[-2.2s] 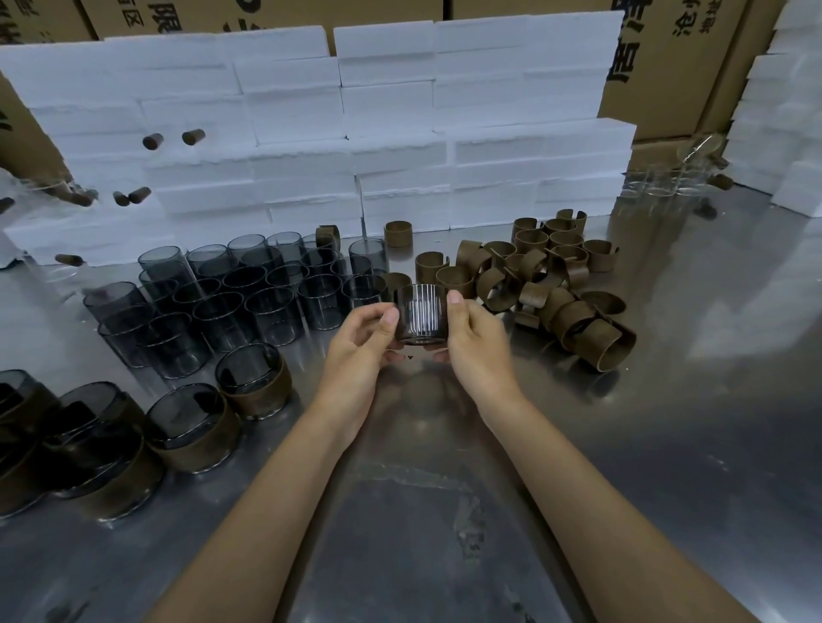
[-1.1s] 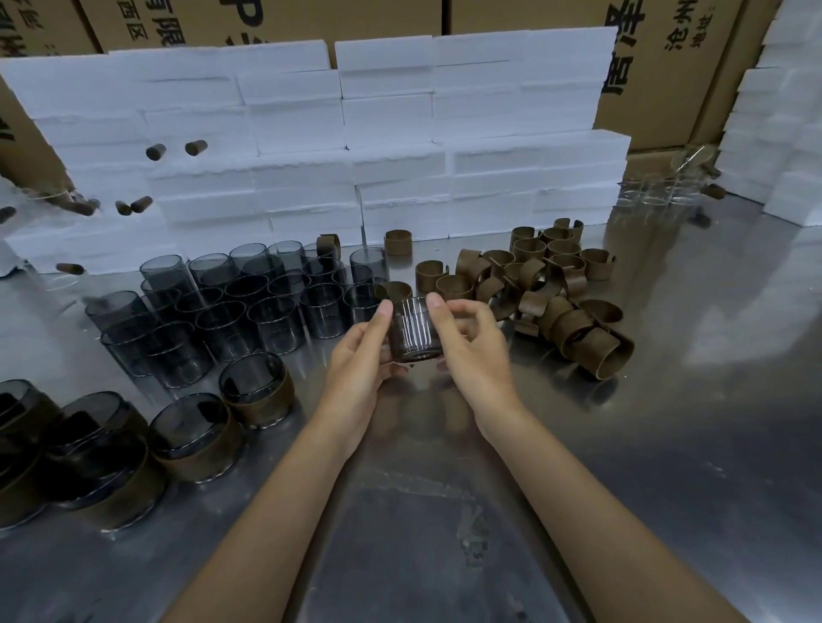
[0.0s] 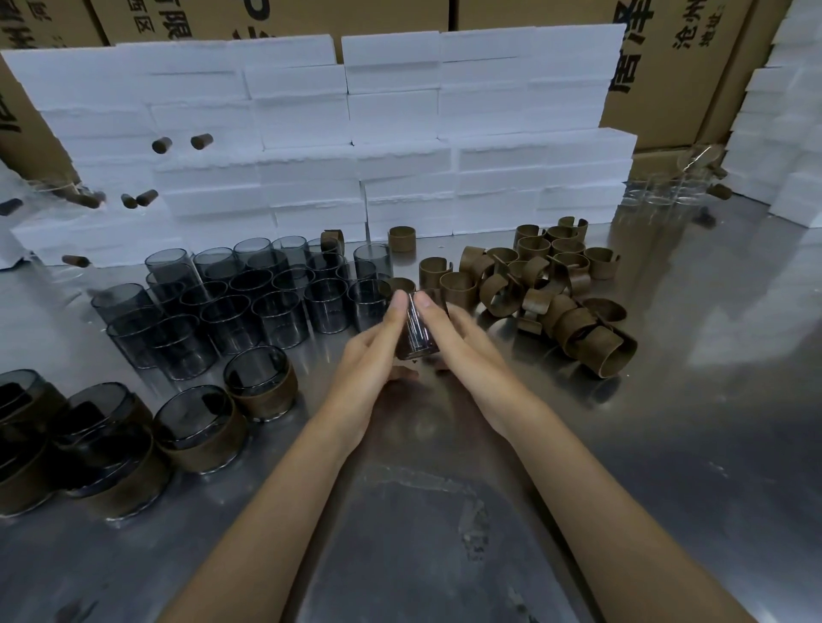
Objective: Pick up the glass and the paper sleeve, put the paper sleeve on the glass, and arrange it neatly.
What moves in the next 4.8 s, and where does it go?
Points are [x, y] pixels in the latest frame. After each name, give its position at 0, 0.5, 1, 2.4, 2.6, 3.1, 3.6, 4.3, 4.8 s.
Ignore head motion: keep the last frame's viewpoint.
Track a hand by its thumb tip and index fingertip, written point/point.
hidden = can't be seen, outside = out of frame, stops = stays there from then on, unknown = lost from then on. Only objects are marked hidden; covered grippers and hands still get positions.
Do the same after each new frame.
smoky gray glass: [415, 328] [418, 329] [425, 316] [419, 319] [419, 328] [406, 331] [399, 332] [409, 335] [413, 337]
brown paper sleeve: [459, 289] [459, 289] [459, 289] [459, 289] [459, 289] [450, 289] [439, 289] [433, 322] [430, 340]
left hand: [407, 292]/[438, 316] [391, 307]/[413, 318] [410, 332]/[407, 296] [402, 312]/[395, 294] [403, 309]/[420, 305] [414, 326]/[402, 304] [407, 315]/[406, 306] [424, 313]/[418, 307] [427, 320]/[425, 314]
right hand: [416, 293]/[412, 296] [446, 299]/[420, 309] [448, 297]/[415, 310] [449, 295]/[435, 310] [429, 298]/[440, 320] [443, 315]/[450, 283] [457, 280]/[457, 311] [433, 310]/[419, 324] [422, 278]/[406, 322]

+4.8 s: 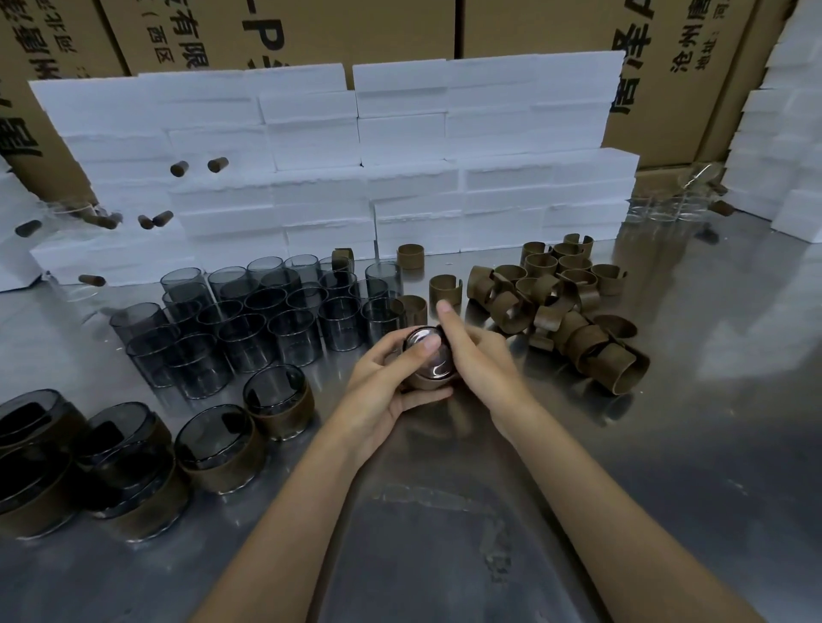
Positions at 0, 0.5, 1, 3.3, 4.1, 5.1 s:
smoky gray glass: [428, 356] [426, 368] [437, 396] [343, 385] [320, 392] [320, 392]
brown paper sleeve: [444, 358] [426, 375] [437, 390] [337, 404] [321, 411] [321, 411]
smoky gray glass: [383, 319] [383, 319] [383, 319] [383, 319] [394, 318] [444, 342]
left hand: [444, 340]/[439, 332] [394, 327]/[424, 339] [415, 328]/[446, 344] [440, 427]/[424, 399] [446, 388]/[454, 377] [434, 330]/[444, 334]
right hand: [436, 297]/[420, 340] [427, 326]/[424, 337] [423, 335]/[429, 355] [338, 417]/[346, 358] [387, 326]/[404, 322] [449, 307]/[429, 318]

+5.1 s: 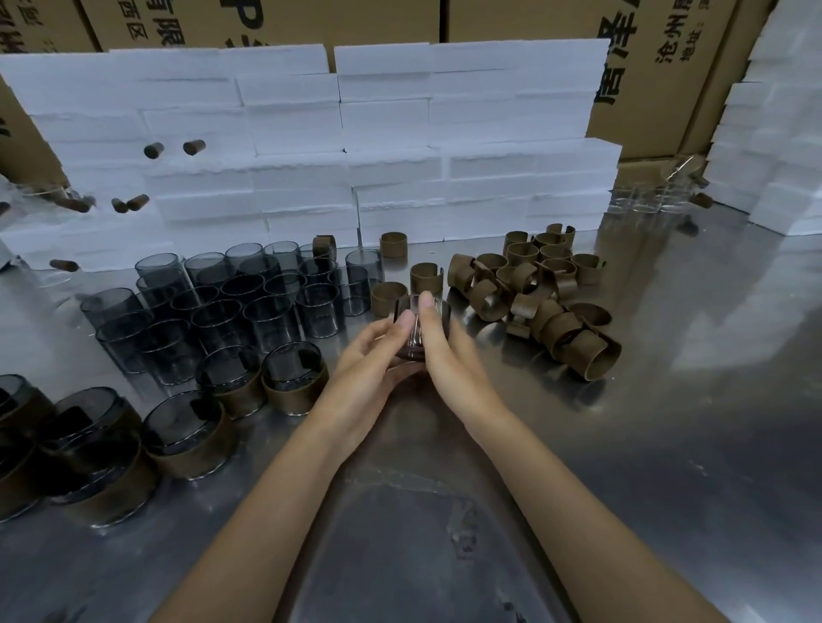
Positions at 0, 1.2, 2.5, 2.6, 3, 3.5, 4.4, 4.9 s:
smoky gray glass: [420, 328] [407, 337] [398, 335] [401, 337] [413, 331] [404, 345] [405, 317] [406, 331]
left hand: [408, 315]/[420, 320] [386, 307]/[390, 311] [376, 299]/[409, 312] [381, 298]/[412, 313] [394, 313]/[413, 312] [428, 331]/[395, 330] [385, 315]/[379, 285] [408, 315]/[408, 307]
right hand: [424, 292]/[406, 304] [431, 300]/[407, 354] [400, 304]/[402, 319] [403, 305]/[387, 317] [440, 290]/[405, 309] [425, 304]/[398, 329] [433, 296]/[417, 300] [433, 311]/[435, 327]

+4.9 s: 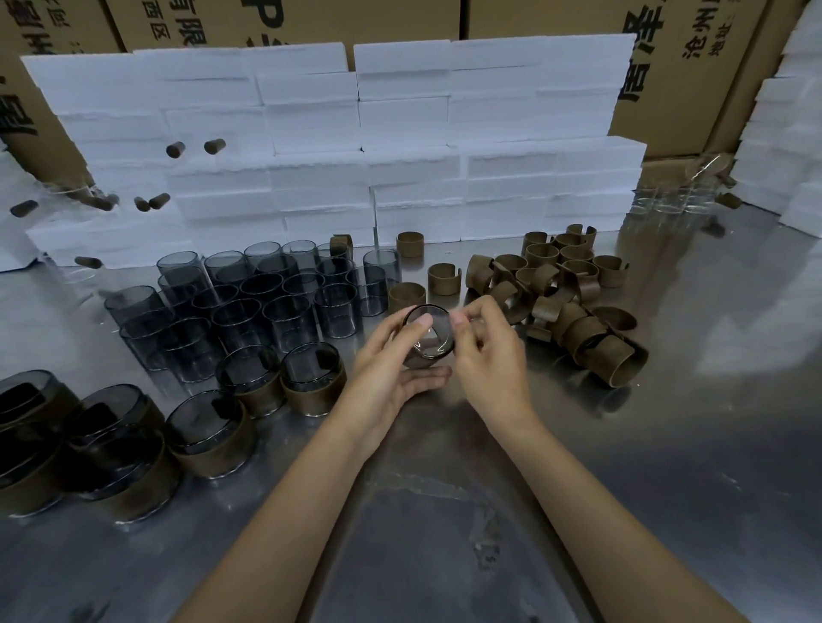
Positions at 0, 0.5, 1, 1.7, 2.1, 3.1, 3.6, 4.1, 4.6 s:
smoky gray glass: [426, 334] [388, 324] [387, 327] [400, 328] [422, 340] [443, 372] [445, 379] [461, 368] [414, 330]
brown paper sleeve: [407, 297] [406, 293] [437, 331] [434, 331] [444, 340] [443, 380] [446, 371] [462, 355] [413, 326]
left hand: [429, 317]/[428, 309] [396, 321]/[371, 299] [392, 324]/[373, 300] [429, 315]/[398, 293] [448, 332]/[432, 311] [423, 321]/[445, 344] [423, 320]/[446, 351] [452, 317]/[459, 338] [387, 323]/[425, 318]
right hand: [454, 314]/[456, 330] [420, 297]/[393, 285] [436, 318]/[437, 306] [440, 308]/[415, 313] [445, 274]/[413, 313] [442, 313]/[447, 338] [434, 327]/[436, 335] [467, 292]/[480, 329] [456, 312]/[428, 315]

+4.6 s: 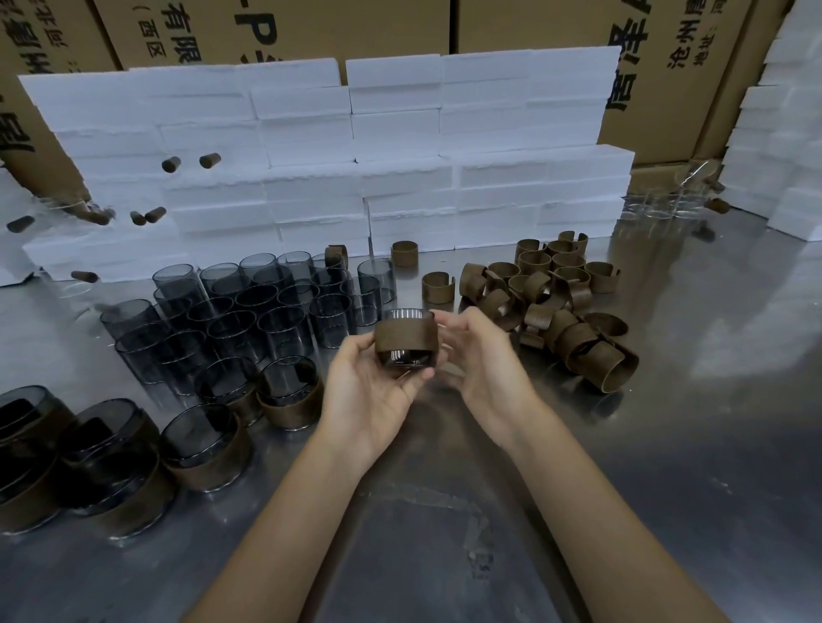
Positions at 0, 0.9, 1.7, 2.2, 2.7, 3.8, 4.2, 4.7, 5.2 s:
smoky gray glass: [407, 339] [390, 340] [317, 379] stops
brown paper sleeve: [406, 335] [382, 356] [318, 398] stops
smoky gray glass: [331, 320] [331, 320] [330, 321] [383, 320] [445, 334] [432, 338] [428, 337] [428, 347] [419, 335]
left hand: [380, 333]/[418, 327] [435, 401]/[434, 362] [435, 387]/[440, 360] [433, 380]/[442, 367] [426, 331]/[436, 337] [436, 326]/[449, 323] [404, 325]/[404, 315] [419, 310]/[437, 317] [381, 322]/[402, 326]
right hand: [448, 321]/[421, 324] [369, 369]/[396, 312] [344, 314]/[327, 297] [369, 322]/[384, 320] [423, 313]/[421, 326] [445, 300]/[413, 324] [459, 315]/[443, 344] [436, 302]/[407, 321] [437, 309]/[433, 313]

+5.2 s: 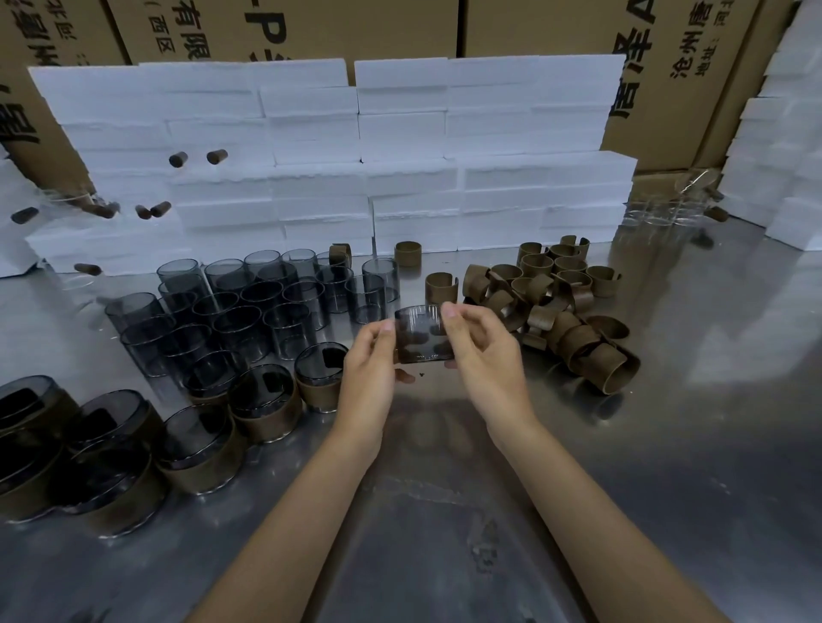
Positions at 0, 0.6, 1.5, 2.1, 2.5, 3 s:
smoky gray glass: [424, 334] [440, 335] [422, 344] [423, 337] [426, 341] [394, 333]
left hand: [387, 320]/[407, 324] [409, 318]/[430, 310] [391, 337]/[413, 334] [393, 322]/[409, 315] [417, 319]/[426, 320] [390, 314]/[388, 311]
right hand: [443, 308]/[439, 312] [474, 303]/[442, 302] [430, 317]/[426, 329] [427, 322]/[441, 326] [449, 325]/[452, 342] [442, 288]/[446, 267]

